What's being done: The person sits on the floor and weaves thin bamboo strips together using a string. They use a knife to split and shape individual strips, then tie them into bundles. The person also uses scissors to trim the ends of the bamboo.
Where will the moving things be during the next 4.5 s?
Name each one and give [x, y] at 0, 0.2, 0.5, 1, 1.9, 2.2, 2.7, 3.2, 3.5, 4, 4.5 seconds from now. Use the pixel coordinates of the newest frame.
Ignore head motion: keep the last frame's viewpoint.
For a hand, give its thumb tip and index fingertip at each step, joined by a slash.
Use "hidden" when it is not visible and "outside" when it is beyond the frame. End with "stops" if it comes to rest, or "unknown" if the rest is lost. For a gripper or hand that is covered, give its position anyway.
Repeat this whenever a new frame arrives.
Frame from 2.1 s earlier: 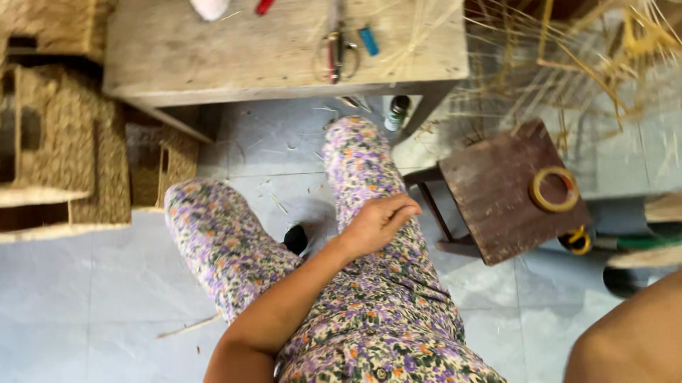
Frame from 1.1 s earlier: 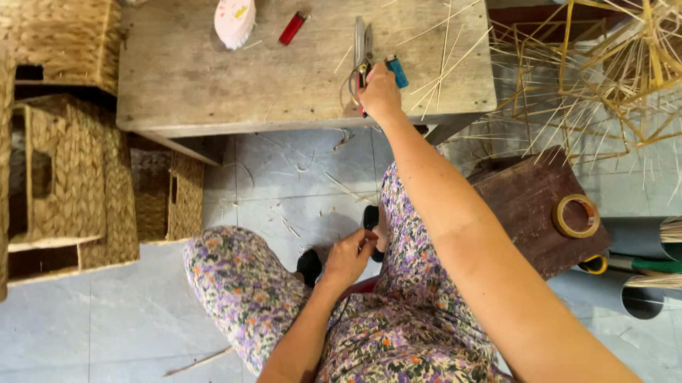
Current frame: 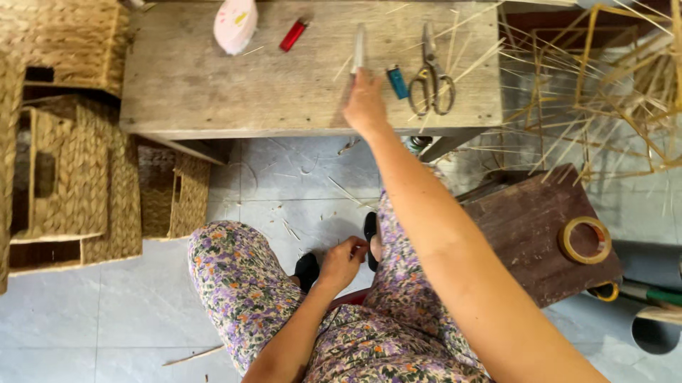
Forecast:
knife with black and red handle: [358, 70] [343, 79] [370, 82] [420, 110] [377, 131] [371, 143] [371, 146] [368, 147] [371, 147] [411, 134] [427, 176]
knotted bundle of bamboo strips: hidden hidden hidden hidden outside outside outside outside outside [328, 32] [336, 107]
left hand: [365, 248]/[365, 246] [363, 247]/[363, 244] [367, 219]/[366, 219] [379, 226]/[383, 217] [296, 44]/[295, 33] outside outside outside outside [319, 47]/[310, 26] [316, 126]/[301, 95]
right hand: [345, 84]/[356, 53] [334, 86]/[331, 69] [352, 84]/[354, 87] [411, 93]/[407, 88] [372, 119]/[366, 120] [363, 140]/[355, 141] [361, 145]/[351, 148] [357, 142]/[349, 143] [360, 140]/[353, 140] [413, 120]/[408, 98] [458, 136]/[437, 123]

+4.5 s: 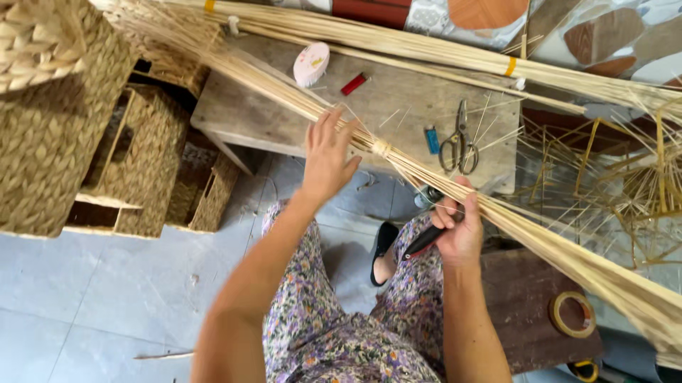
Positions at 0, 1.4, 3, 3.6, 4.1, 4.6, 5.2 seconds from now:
knife with black and red handle: [448, 221] [422, 251] hidden hidden hidden hidden [570, 266]
knotted bundle of bamboo strips: [380, 148] [323, 191] [322, 181] [305, 98] [300, 70] [420, 39] [405, 57]
small bunch of long bamboo strips: hidden hidden [431, 244] [572, 118] hidden hidden [620, 197]
left hand: [355, 159]/[352, 131] [349, 200]/[362, 193] [371, 217]/[385, 225] [359, 121]/[372, 130] [352, 82]/[365, 89] [443, 18]/[456, 30] [441, 169]/[455, 171]
right hand: [477, 195]/[460, 180] [404, 262]/[410, 249] [424, 255]/[421, 260] [660, 359]/[633, 354] unknown

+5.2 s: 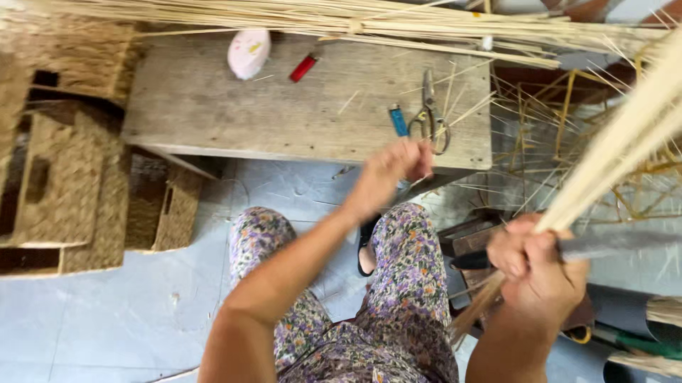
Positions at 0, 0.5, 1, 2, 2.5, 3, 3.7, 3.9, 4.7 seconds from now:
knife with black and red handle: [554, 250] [381, 169] [482, 206] [376, 176] [362, 206] [364, 211] [364, 209] [365, 206] [376, 207]
small bunch of long bamboo strips: [602, 160] [377, 102] [468, 167] [327, 134] [334, 84] [360, 79] [339, 80] stops
single thin bamboo strip: hidden hidden hidden hidden hidden hidden [268, 69] [261, 95] [152, 154]
left hand: [409, 154]/[425, 152] [362, 262]/[358, 230] [313, 316]/[324, 319] [201, 230]/[198, 227] [207, 138]/[206, 130] [250, 126]/[245, 113] [216, 84]/[218, 80] [184, 80]/[185, 77] [164, 153]/[164, 152]
right hand: [545, 237]/[520, 233] [369, 148]/[357, 152] [459, 182]/[439, 169] [361, 154]/[346, 148] [345, 185]/[338, 186] [347, 186]/[340, 188] [351, 182]/[343, 184] [354, 180]/[346, 179] [369, 177]/[357, 176]

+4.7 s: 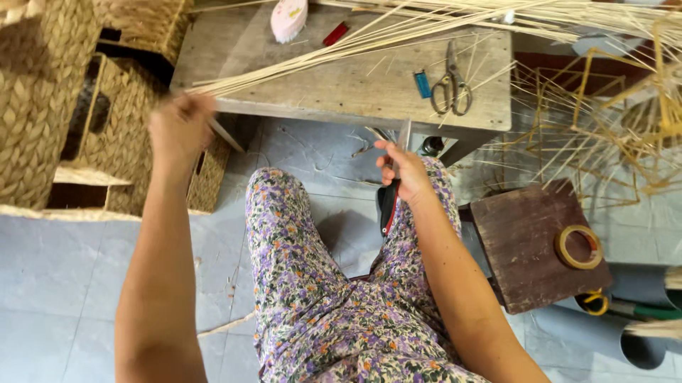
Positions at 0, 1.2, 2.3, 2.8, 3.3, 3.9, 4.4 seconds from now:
knife with black and red handle: [396, 176] [411, 218] [394, 257] [417, 248] [396, 263] stops
single thin bamboo strip: [197, 103] [225, 226] [269, 272] [358, 223] [250, 330] [250, 333] [246, 341]
left hand: [207, 103]/[207, 103] [310, 211]/[301, 211] [364, 214]/[369, 197] [366, 227]/[370, 204] [369, 235]/[373, 209] [368, 228]/[369, 208] [368, 225]/[370, 209]
right hand: [391, 145]/[379, 146] [412, 195]/[388, 189] [394, 233]/[377, 227] [428, 249]/[397, 204] [410, 255]/[390, 201] stops

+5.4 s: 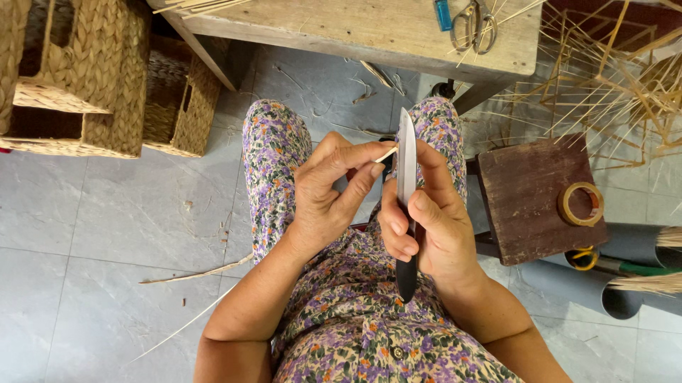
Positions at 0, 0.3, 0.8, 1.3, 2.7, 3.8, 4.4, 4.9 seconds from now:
knife with black and red handle: [406, 204] [406, 204] [404, 202] [407, 197] [408, 179] [347, 215] [370, 199] [344, 208]
single thin bamboo strip: [245, 279] [245, 276] [261, 263] [272, 254] [255, 235] [346, 152] [341, 153] [340, 140]
left hand: [379, 165]/[383, 146] [378, 164]/[384, 144] [373, 162]/[382, 144] [378, 168]/[390, 145] [362, 166]/[367, 151] [432, 43]/[415, 30] [370, 129]/[368, 123] [412, 39]/[391, 39]
right hand: [424, 198]/[408, 140] [424, 195]/[410, 139] [421, 190]/[407, 137] [425, 183]/[411, 135] [417, 155]/[403, 139] [335, 183]/[326, 179] [363, 157]/[353, 148] [331, 181]/[323, 176]

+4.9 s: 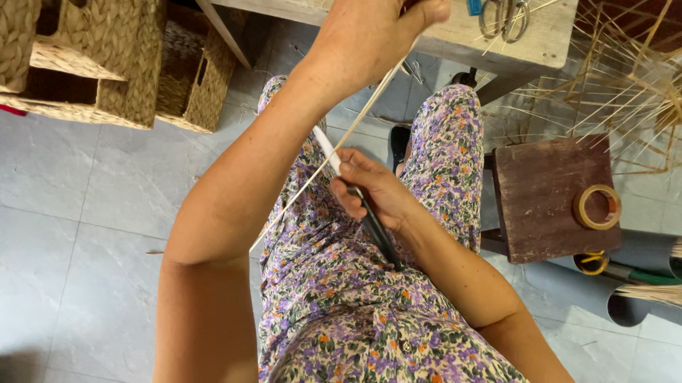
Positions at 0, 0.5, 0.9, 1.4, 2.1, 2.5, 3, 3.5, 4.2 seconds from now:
knife with black and red handle: [355, 194] [388, 174] [389, 170] [374, 174] [360, 189] [381, 176] [370, 181] [373, 177] [360, 187]
single thin bamboo strip: [357, 122] [363, 125] [370, 120] [387, 109] [383, 98] [388, 105] [383, 100] [379, 104] [384, 99]
left hand: [442, 20]/[419, 19] [390, 110]/[390, 105] [416, 82]/[413, 79] [409, 77]/[400, 61] [413, 63]/[402, 61] [382, 110]/[382, 98] [399, 82]/[394, 79] [387, 90]/[383, 82] [388, 92]/[379, 91]
right hand: [344, 165]/[335, 159] [385, 134]/[378, 127] [381, 137]/[369, 128] [369, 148]/[358, 137] [354, 158]/[344, 148] [375, 143]/[365, 131] [362, 151]/[352, 140] [366, 150]/[355, 137] [350, 158]/[340, 149]

